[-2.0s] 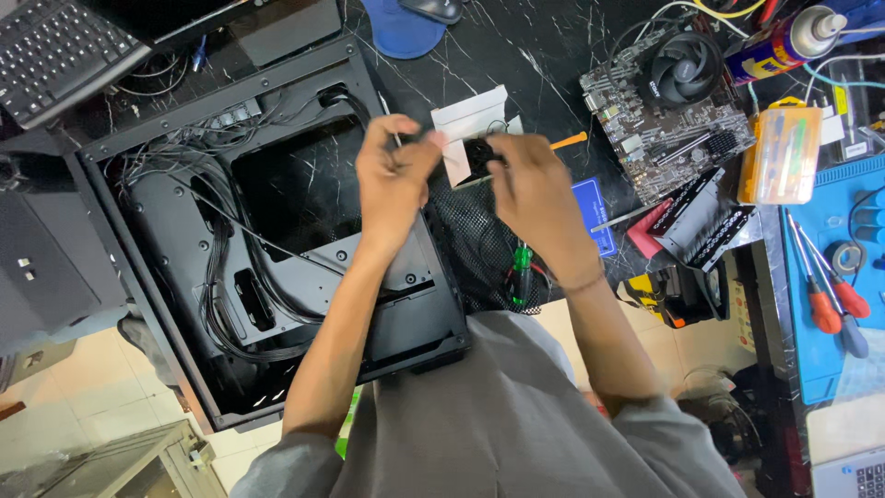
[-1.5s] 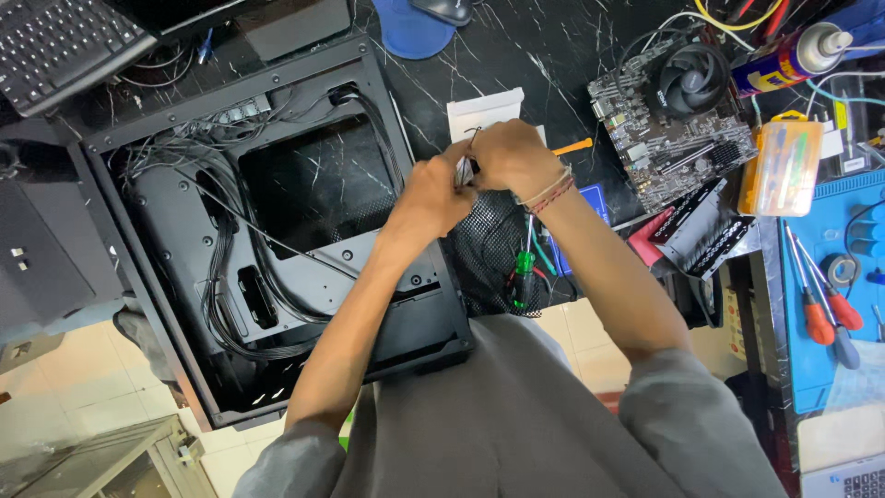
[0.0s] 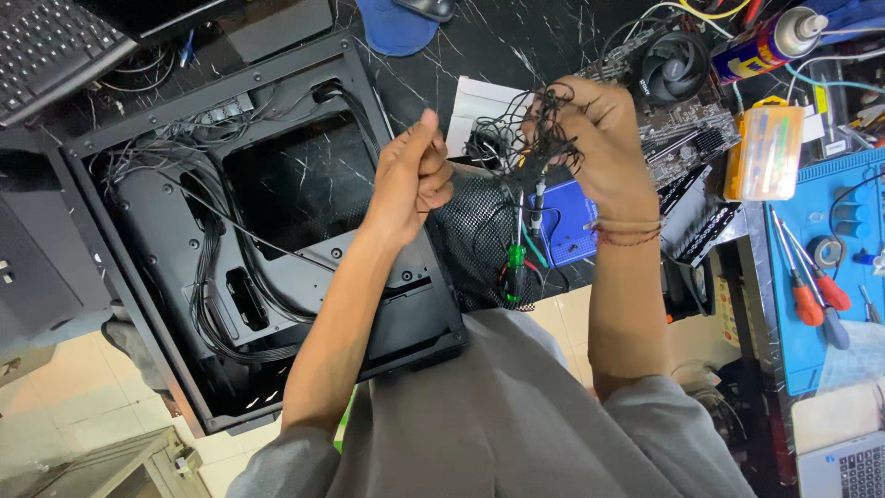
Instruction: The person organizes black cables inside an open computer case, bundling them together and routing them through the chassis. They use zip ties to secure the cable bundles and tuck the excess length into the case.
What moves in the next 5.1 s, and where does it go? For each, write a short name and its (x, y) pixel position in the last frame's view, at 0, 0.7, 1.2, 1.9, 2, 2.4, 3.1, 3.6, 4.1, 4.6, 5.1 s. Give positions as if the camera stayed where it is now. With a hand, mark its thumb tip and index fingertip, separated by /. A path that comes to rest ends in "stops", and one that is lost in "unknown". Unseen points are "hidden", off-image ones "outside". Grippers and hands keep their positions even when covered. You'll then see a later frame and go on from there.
tangled bunch of black twist ties: (539, 131) (546, 145) (550, 139) (549, 146) (558, 146) (585, 143) (616, 134) (620, 135) (606, 129) (485, 131) (474, 147)
black twist tie: hidden (377, 152) (362, 157) (378, 172) (372, 170) (368, 169) (375, 169) (339, 160) (319, 152) (351, 149) (326, 144)
left hand: (432, 116)/(432, 152) (445, 141)/(421, 134) (419, 135)/(383, 155) (469, 171)/(403, 170) (465, 171)/(400, 170) (453, 172)/(395, 169) (427, 185)/(402, 171) (397, 173)/(366, 162) (371, 169)/(347, 163) (398, 157)/(375, 164) (375, 155)/(355, 158)
right hand: (543, 112)/(535, 122) (575, 117)/(557, 119) (585, 105)/(560, 112) (575, 111)/(554, 124) (586, 111)/(556, 120) (622, 119)/(583, 107) (663, 115)/(627, 102) (660, 111)/(634, 104) (643, 105)/(614, 96) (491, 129)/(492, 118) (496, 148)/(496, 174)

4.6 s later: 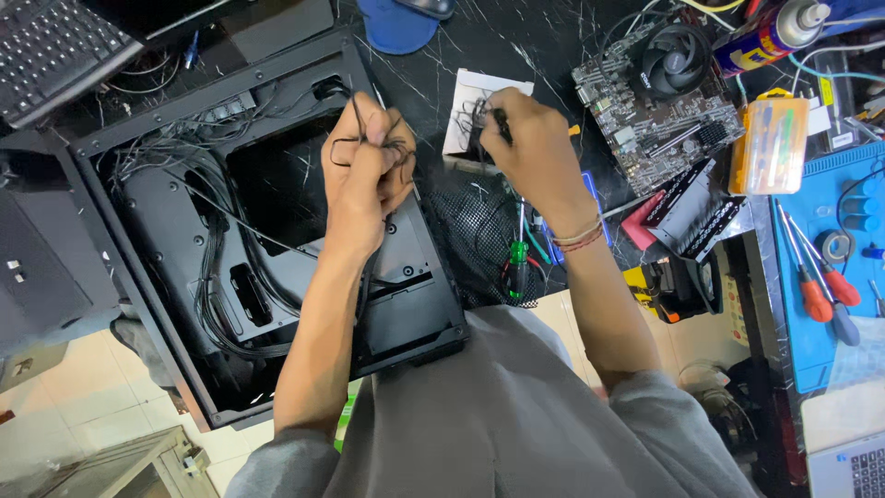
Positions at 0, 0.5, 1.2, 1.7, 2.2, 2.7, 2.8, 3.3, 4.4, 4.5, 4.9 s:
small white cardboard box: (483, 119) (482, 118) (473, 117) (481, 118) (481, 118) (478, 113) (474, 109) (482, 119) (472, 78) stops
tangled bunch of black twist ties: (484, 125) (475, 143) (469, 145) (476, 98) stops
black twist tie: (348, 140) (324, 134) (356, 139) (384, 144) (283, 130) (339, 137) (344, 143) (387, 147) (463, 165) (464, 166) (451, 174)
left hand: (396, 148)/(373, 154) (372, 145)/(352, 148) (398, 139)/(385, 148) (436, 136)/(407, 137) (341, 117)/(294, 139) (393, 142)/(354, 155) (398, 148)/(362, 161) (428, 144)/(399, 157) (477, 161)/(482, 158) (476, 165)/(479, 159) (458, 177)/(462, 173)
right hand: (491, 122)/(492, 111) (497, 143)/(497, 169) (472, 145)/(473, 127) (441, 187)/(436, 177) (552, 142)/(549, 133) (492, 142)/(485, 143) (479, 144)/(474, 143) (482, 158)/(485, 155) (475, 192)/(507, 95) (447, 210)/(481, 109) (454, 176)/(459, 169)

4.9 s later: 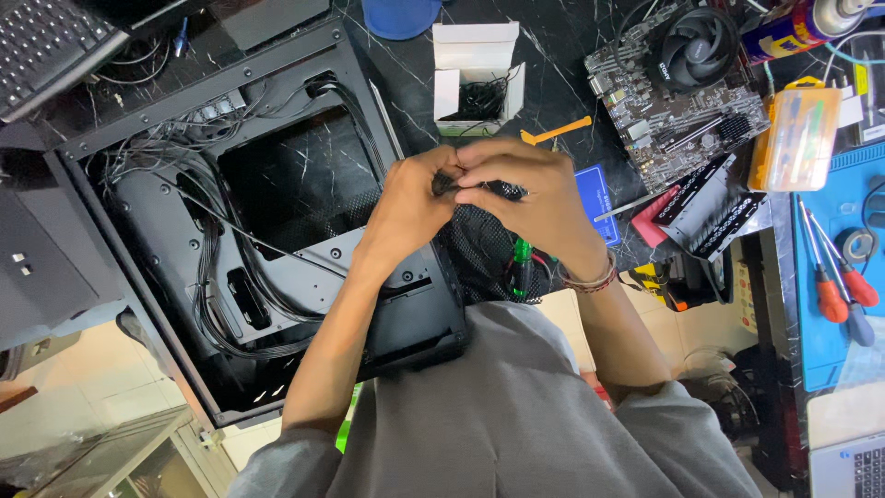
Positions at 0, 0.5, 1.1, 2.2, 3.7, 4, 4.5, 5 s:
black twist tie: (451, 185) (453, 173) (430, 164) (434, 159) (410, 191) (462, 195) (470, 241) (489, 221)
left hand: (459, 185)/(463, 181) (465, 162)/(461, 183) (451, 164)/(453, 157) (444, 159)/(447, 145) (424, 188)/(431, 175) (434, 210)/(448, 194) (452, 253)/(460, 236) (441, 253)/(447, 234)
right hand: (453, 190)/(459, 183) (454, 159)/(461, 158) (489, 88)/(488, 82) (482, 183)/(463, 167) (479, 197)/(475, 181) (482, 195)/(474, 181) (481, 238)/(473, 238) (487, 215)/(478, 223)

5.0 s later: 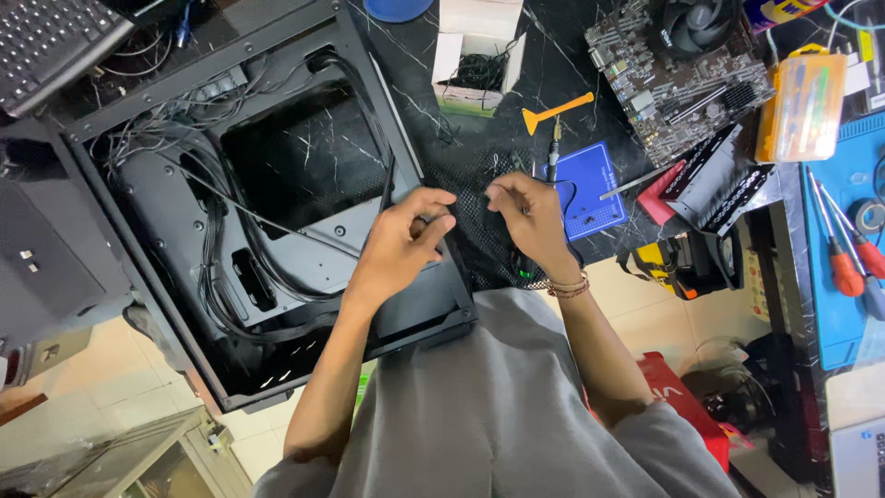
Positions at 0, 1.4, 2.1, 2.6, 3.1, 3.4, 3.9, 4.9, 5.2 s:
black twist tie: (495, 191) (481, 161) (462, 174) (453, 169) (412, 179) (392, 165) (328, 47) (312, 25) (310, 22)
left hand: (448, 220)/(453, 201) (479, 169)/(475, 150) (450, 175)/(459, 170) (447, 178)/(453, 179) (386, 169)/(392, 165) (347, 163)/(360, 161) (329, 93)/(338, 93) (326, 94)/(300, 73) (330, 96)/(316, 71)
right hand: (493, 185)/(484, 194) (489, 154)/(480, 164) (474, 184)/(487, 160) (453, 178)/(453, 168) (433, 179)/(432, 181) (414, 157)/(413, 160) (330, 34)/(339, 40) (327, 5)/outside outside

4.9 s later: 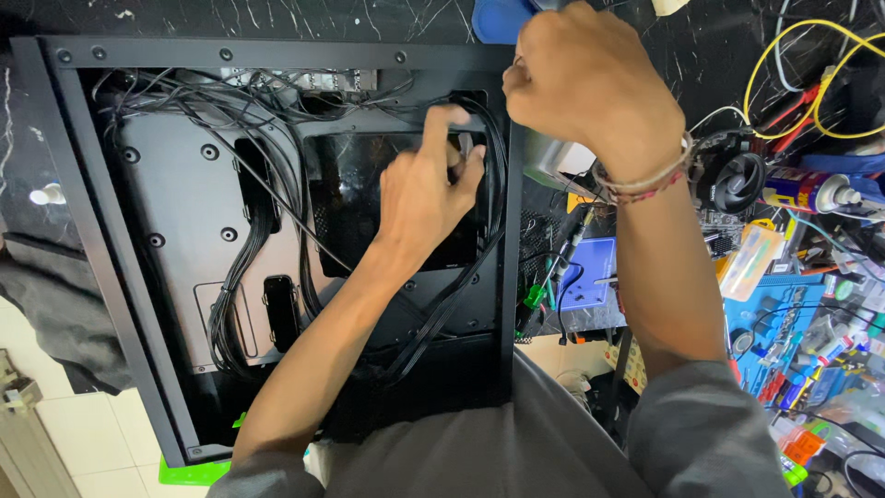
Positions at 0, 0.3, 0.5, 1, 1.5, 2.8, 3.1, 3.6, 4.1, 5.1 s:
black twist tie: (506, 86) (505, 81) (504, 75) (499, 79) (494, 81) (494, 96) (494, 95) (496, 99) (494, 101) (492, 110)
left hand: (475, 155)/(460, 122) (473, 154)/(470, 123) (475, 154)/(474, 119) (473, 156)/(475, 119) (470, 154)/(467, 115) (473, 154)/(494, 124) (471, 148)/(483, 119) (476, 108)/(479, 135) (477, 118)/(474, 126) (486, 117)/(490, 120)
right hand: (530, 73)/(573, 90) (532, 61)/(569, 79) (527, 54)/(557, 79) (533, 69)/(564, 72) (528, 75)/(523, 87) (502, 84)/(500, 95) (505, 87)/(500, 92) (508, 95)/(501, 98) (509, 99)/(498, 97) (503, 110)/(503, 106)

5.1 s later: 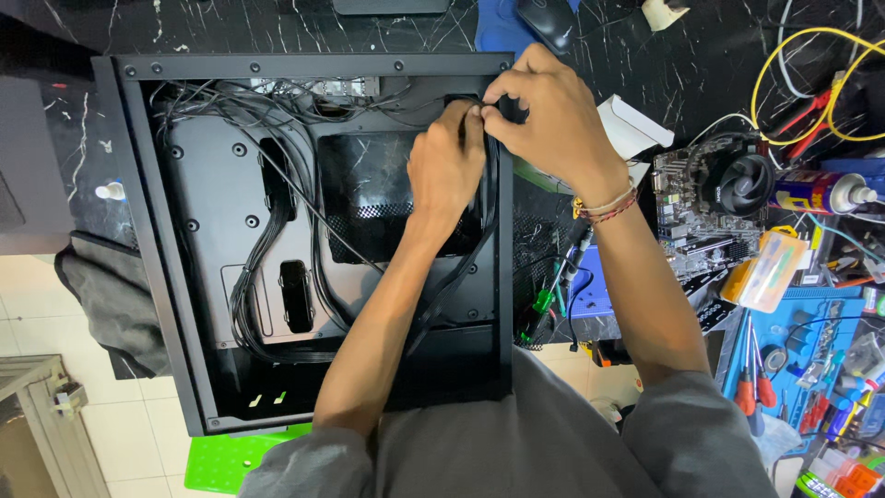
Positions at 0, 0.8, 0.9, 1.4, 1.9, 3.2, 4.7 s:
black twist tie: (478, 109) (484, 92) stops
left hand: (472, 114)/(478, 120) (432, 114)/(424, 107) (428, 113)/(422, 114) (443, 136)/(428, 135) (449, 89)/(434, 90) (474, 139)/(478, 115) (454, 140)/(451, 135)
right hand: (487, 109)/(488, 106) (500, 91)/(499, 95) (499, 92)/(498, 94) (498, 94)/(497, 95) stops

